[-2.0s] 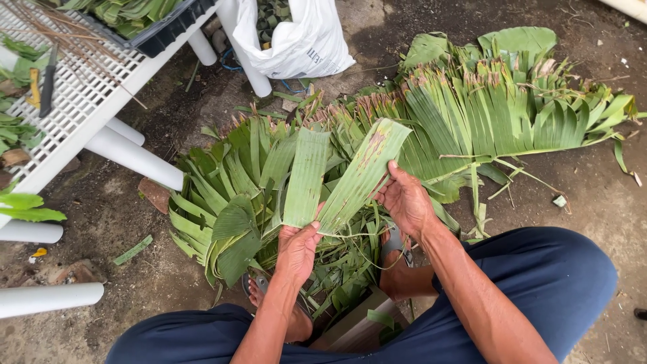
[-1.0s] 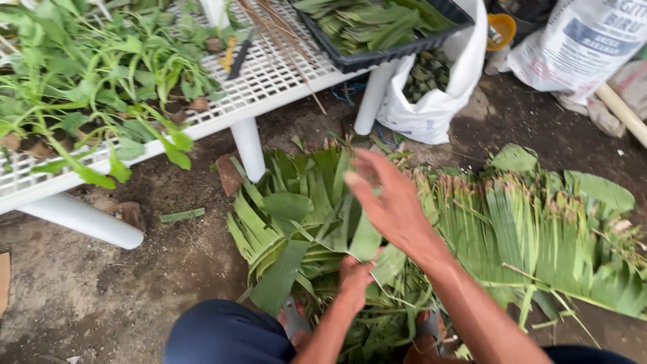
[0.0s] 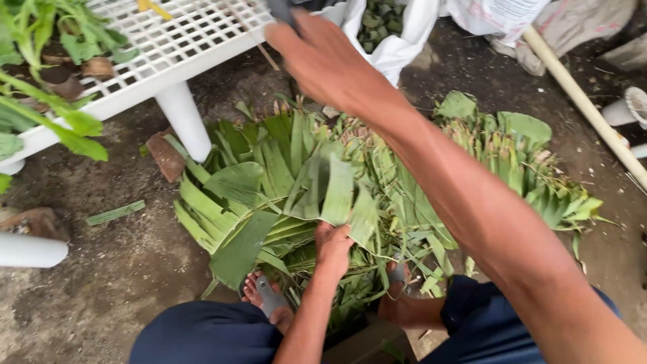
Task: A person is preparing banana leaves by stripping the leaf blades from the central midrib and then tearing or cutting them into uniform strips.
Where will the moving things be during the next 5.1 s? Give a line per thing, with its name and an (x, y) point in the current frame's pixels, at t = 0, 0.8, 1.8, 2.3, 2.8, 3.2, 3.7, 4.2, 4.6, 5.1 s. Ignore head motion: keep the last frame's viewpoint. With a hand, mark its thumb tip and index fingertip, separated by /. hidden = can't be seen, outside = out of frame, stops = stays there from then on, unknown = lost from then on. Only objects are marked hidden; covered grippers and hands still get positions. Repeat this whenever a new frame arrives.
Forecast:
black-handled knife: (282, 10) (422, 239) (411, 229) stops
brown-blotched banana leaf strip: (364, 215) (369, 217) (419, 212) (423, 212) (435, 214) (431, 215) (426, 215) (420, 212) stops
plain wide banana leaf strip: (338, 189) (353, 193) (379, 185) (381, 184) (393, 186) (389, 186) (385, 186) (379, 184) stops
left hand: (347, 232)/(343, 213) (340, 234)/(335, 218) (371, 227)/(364, 210) (372, 228)/(364, 214) (387, 229)/(372, 219) (384, 228)/(367, 220) (379, 228)/(372, 213) (373, 227)/(366, 210) stops
right hand: (277, 41)/(284, 62) (448, 228)/(430, 233) (432, 230)/(431, 216) (429, 229)/(427, 216) (430, 230)/(425, 215) (430, 231)/(424, 215) (431, 231)/(424, 214) (433, 229)/(427, 214) stops

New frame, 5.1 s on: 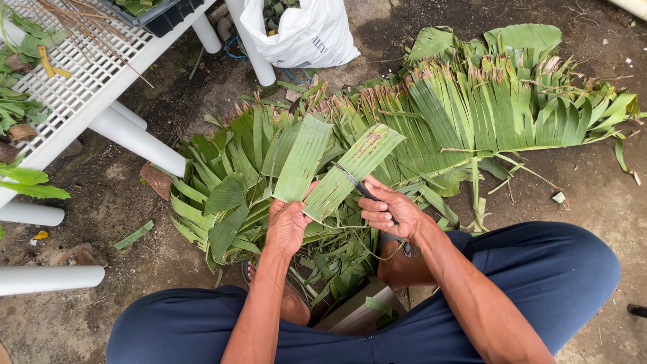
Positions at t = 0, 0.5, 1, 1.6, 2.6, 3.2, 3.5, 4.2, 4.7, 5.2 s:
black-handled knife: (362, 188) (360, 189) hidden hidden (412, 140) (332, 201) (320, 210) (202, 94) (60, 29) (60, 29)
brown-blotched banana leaf strip: (354, 172) (357, 169) (363, 160) (320, 197) (320, 193) (320, 192) (318, 221) (160, 177) (175, 178) (285, 183)
plain wide banana leaf strip: (303, 158) (305, 160) (307, 161) (308, 170) (304, 159) (304, 168) (298, 163) (285, 165) stops
left hand: (307, 202)/(298, 187) (305, 193)/(296, 180) (303, 189)/(299, 183) (285, 182)/(305, 184) (305, 204)/(300, 191) (306, 198)/(295, 197) (309, 207)/(309, 211) (177, 194)/(191, 184) (190, 195)/(188, 184) (288, 204)/(288, 200)
right hand: (370, 185)/(361, 172) (367, 186)/(355, 172) (363, 189)/(353, 174) (362, 203)/(341, 177) (418, 149)/(426, 126) (333, 214)/(338, 202) (328, 218)/(328, 212) (158, 107)/(182, 109) (52, 73)/(65, 21) (301, 187)/(302, 192)

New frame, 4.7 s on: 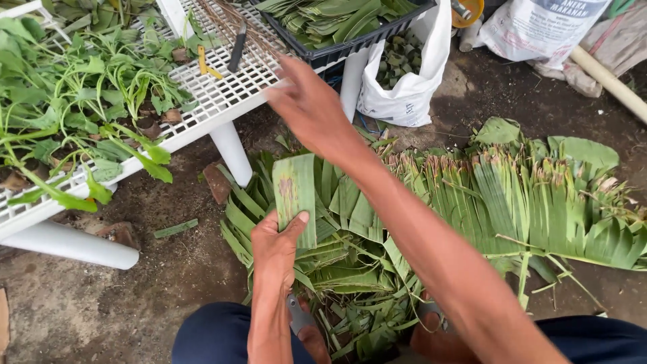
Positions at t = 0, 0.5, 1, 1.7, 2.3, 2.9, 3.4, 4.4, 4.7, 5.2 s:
brown-blotched banana leaf strip: (295, 199) (391, 234) (427, 253) (427, 251) (389, 226) (417, 250) (418, 254) (423, 260) (424, 254) (424, 250)
left hand: (304, 218)/(303, 207) (386, 254)/(386, 250) (427, 275)/(427, 279) (422, 272)/(420, 274) (389, 242)/(391, 235) (417, 264)/(415, 259) (412, 263)/(409, 263) (413, 271)/(414, 274) (418, 268)/(424, 269) (418, 265)/(418, 264)
right hand: (270, 97)/(281, 59) (406, 243)/(405, 247) (432, 270)/(433, 271) (431, 269)/(434, 273) (444, 249)/(442, 251) (436, 254)/(439, 252) (428, 269)/(423, 261) (425, 269)/(426, 272) (422, 264)/(429, 273) (423, 260)/(429, 256)

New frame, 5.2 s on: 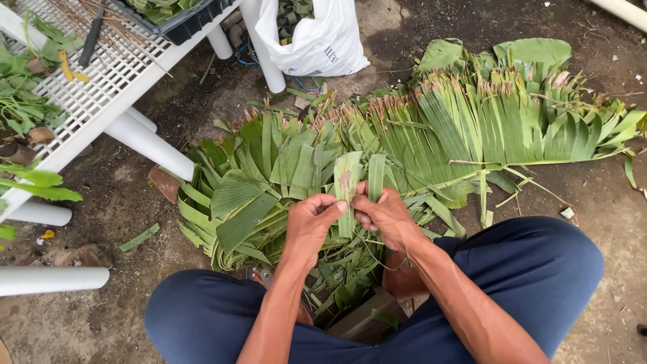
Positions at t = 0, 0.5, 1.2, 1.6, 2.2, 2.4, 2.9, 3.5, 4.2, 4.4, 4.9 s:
brown-blotched banana leaf strip: (347, 190) (353, 192) (341, 154) (315, 113) hidden hidden hidden hidden hidden hidden hidden
plain wide banana leaf strip: (300, 169) (300, 169) (300, 169) (300, 169) (300, 169) (300, 169) (300, 169) (355, 190) (348, 162) (316, 157) (343, 153)
narrow banana leaf strip: (376, 182) (339, 177) hidden hidden hidden hidden hidden hidden hidden hidden hidden
left hand: (344, 207)/(344, 205) (348, 206)/(337, 193) (317, 177)/(319, 162) (292, 143)/(304, 142) outside (146, 53)/(137, 56) (262, 181)/(259, 179) (329, 187)/(335, 205) (320, 192)/(339, 186) (314, 201)/(321, 198) (332, 203)/(335, 192)
right hand: (349, 200)/(354, 195) (341, 204)/(343, 204) (330, 127)/(322, 160) (309, 125)/(302, 122) (370, 182)/(372, 161) (368, 184)/(372, 171) (352, 214)/(365, 216) (365, 214)/(357, 210) (369, 215)/(369, 214) (372, 208)/(374, 212) (379, 202)/(378, 188)

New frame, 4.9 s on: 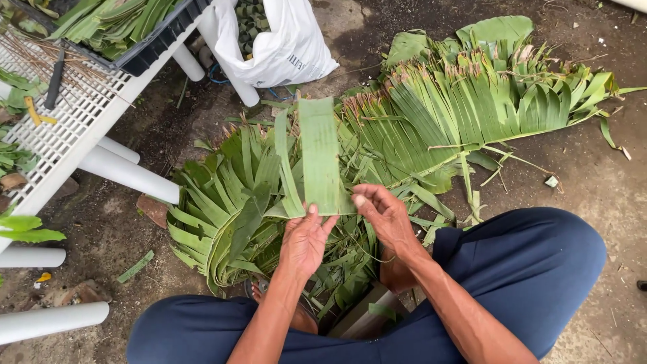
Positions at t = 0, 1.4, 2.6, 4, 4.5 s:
plain wide banana leaf strip: (319, 157) (353, 167) (341, 162) (358, 167) (347, 174)
left hand: (313, 208)/(314, 197) (329, 216)/(329, 203) (324, 215)/(322, 202) (335, 219)/(332, 206) (330, 217)/(328, 205)
right hand: (357, 201)/(354, 188) (349, 211)/(353, 212) stops

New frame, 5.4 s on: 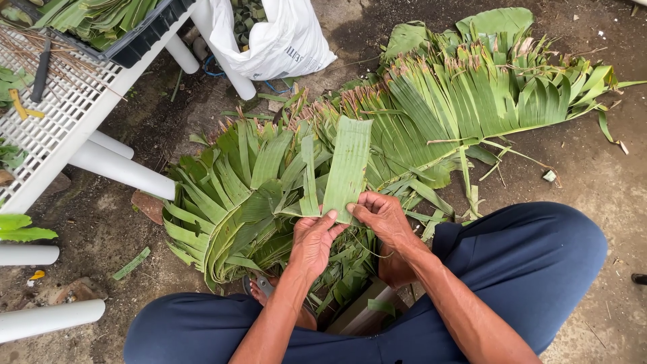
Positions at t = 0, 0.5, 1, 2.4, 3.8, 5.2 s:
plain wide banana leaf strip: (348, 170) (349, 170) (350, 168) (349, 166) (353, 170) (360, 165)

